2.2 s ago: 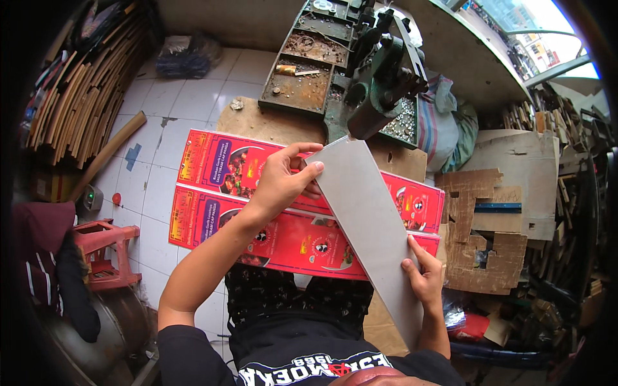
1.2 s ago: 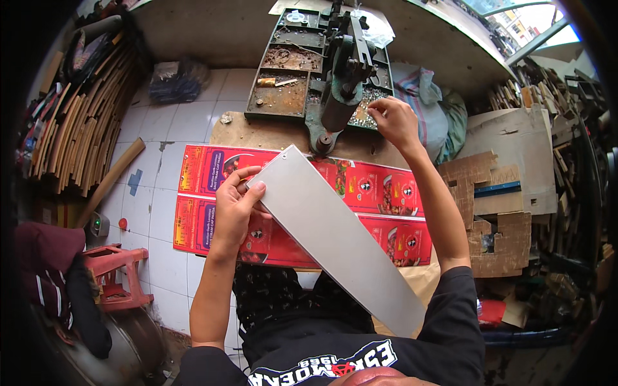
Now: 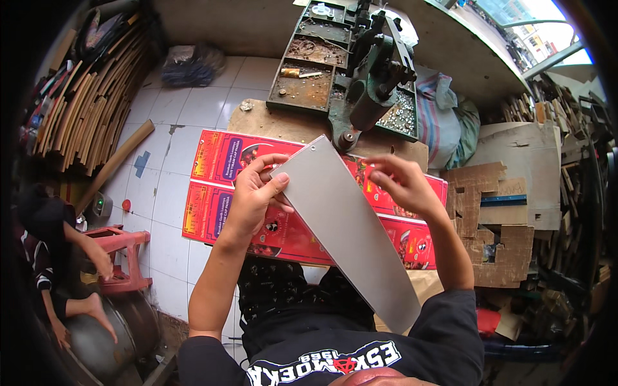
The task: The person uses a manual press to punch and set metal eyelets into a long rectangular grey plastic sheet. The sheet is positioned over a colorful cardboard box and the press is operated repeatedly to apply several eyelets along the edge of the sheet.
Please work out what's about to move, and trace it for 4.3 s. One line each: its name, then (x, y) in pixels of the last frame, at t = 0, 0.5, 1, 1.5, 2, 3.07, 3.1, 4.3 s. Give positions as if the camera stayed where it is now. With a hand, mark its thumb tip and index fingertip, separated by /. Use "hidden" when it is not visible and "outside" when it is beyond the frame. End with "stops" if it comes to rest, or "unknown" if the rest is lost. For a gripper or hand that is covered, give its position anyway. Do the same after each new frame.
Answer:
long sheet with red printed front and grey back: (345, 225) (383, 219) (379, 217) (380, 214) (379, 216) (380, 209) (380, 206) (337, 182)
left hand: (288, 174)/(288, 158) (347, 157)/(342, 140) (343, 154)/(338, 134) (344, 153)/(339, 133) (343, 152)/(338, 132) (243, 201)/(270, 184) (250, 200)/(269, 181) (204, 206)/(184, 193)
right hand: (373, 177)/(368, 162) (402, 220)/(407, 190) (400, 211)/(406, 183) (398, 211)/(404, 184) (399, 211)/(404, 183) (419, 263)/(437, 223) (418, 261)/(434, 220) (391, 103)/(393, 103)

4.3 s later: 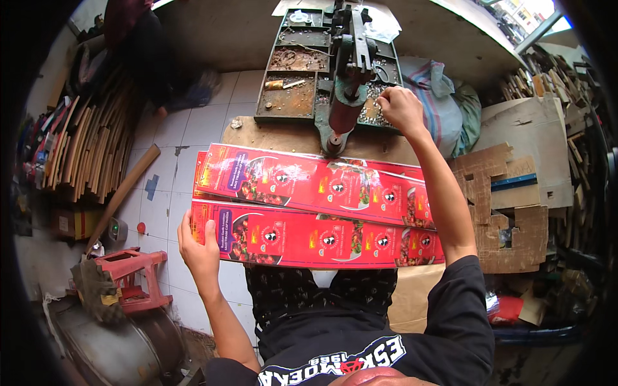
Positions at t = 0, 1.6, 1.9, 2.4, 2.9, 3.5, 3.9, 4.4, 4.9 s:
long sheet with red printed front and grey back: (314, 240) (320, 231) (319, 233) (321, 236) (331, 247) (367, 234) (367, 235) (369, 235) (373, 232)
left hand: (208, 222)/(188, 212) (204, 221)/(187, 212) (202, 225)/(187, 214) (170, 242)/(158, 218) (268, 201)/(255, 169) (324, 175)/(322, 161) (322, 176)/(321, 161) stops
right hand: (378, 99)/(381, 99) (440, 208)/(452, 200) (440, 228)/(446, 220) (496, 252)/(487, 244) (418, 284)/(410, 254) (405, 265)/(410, 238) (406, 263)/(409, 237) (406, 264)/(409, 238) (414, 244)/(411, 234)

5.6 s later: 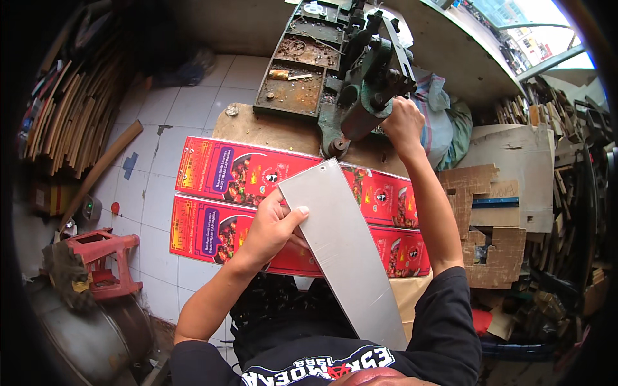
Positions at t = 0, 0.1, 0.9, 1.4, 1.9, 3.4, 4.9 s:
long sheet with red printed front and grey back: (343, 253) (343, 253) (346, 251) (362, 238) (371, 231) (370, 230) (358, 223)
left hand: (305, 208)/(305, 189) (305, 209)/(306, 190) (308, 208)/(308, 191) (330, 192)/(331, 173) (343, 171)/(345, 165) (343, 170)/(344, 163) (195, 215)/(250, 184)
right hand: (384, 108)/(388, 109) (384, 110)/(387, 110) (349, 143)/(356, 122) (383, 232)/(389, 199) (388, 217)/(399, 187) (386, 217)/(395, 188) (435, 279)/(428, 269)

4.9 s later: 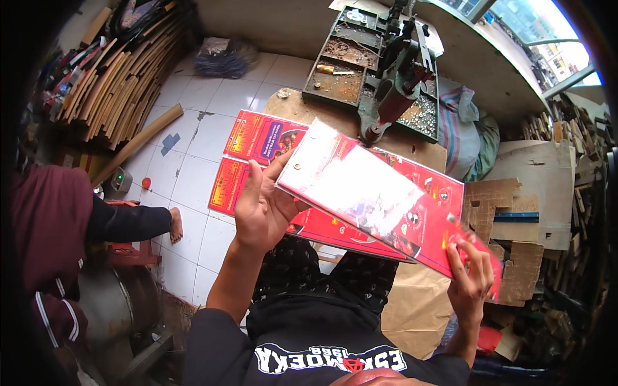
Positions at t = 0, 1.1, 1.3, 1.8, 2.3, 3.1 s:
long sheet with red printed front and grey back: (386, 201) (346, 165) stops
long sheet with red printed front and grey back: (323, 222) (323, 222) (323, 222) (335, 219) stops
left hand: (250, 159)/(298, 146) (239, 189)/(233, 173) (222, 187)/(213, 174) (226, 178)/(225, 169) (225, 185)/(225, 176) (231, 176)/(224, 143)
right hand: (453, 262)/(446, 247) (374, 200)/(369, 161) (401, 201)/(417, 168) (449, 238)/(453, 230) (448, 240)/(453, 231) (444, 219)/(456, 209)

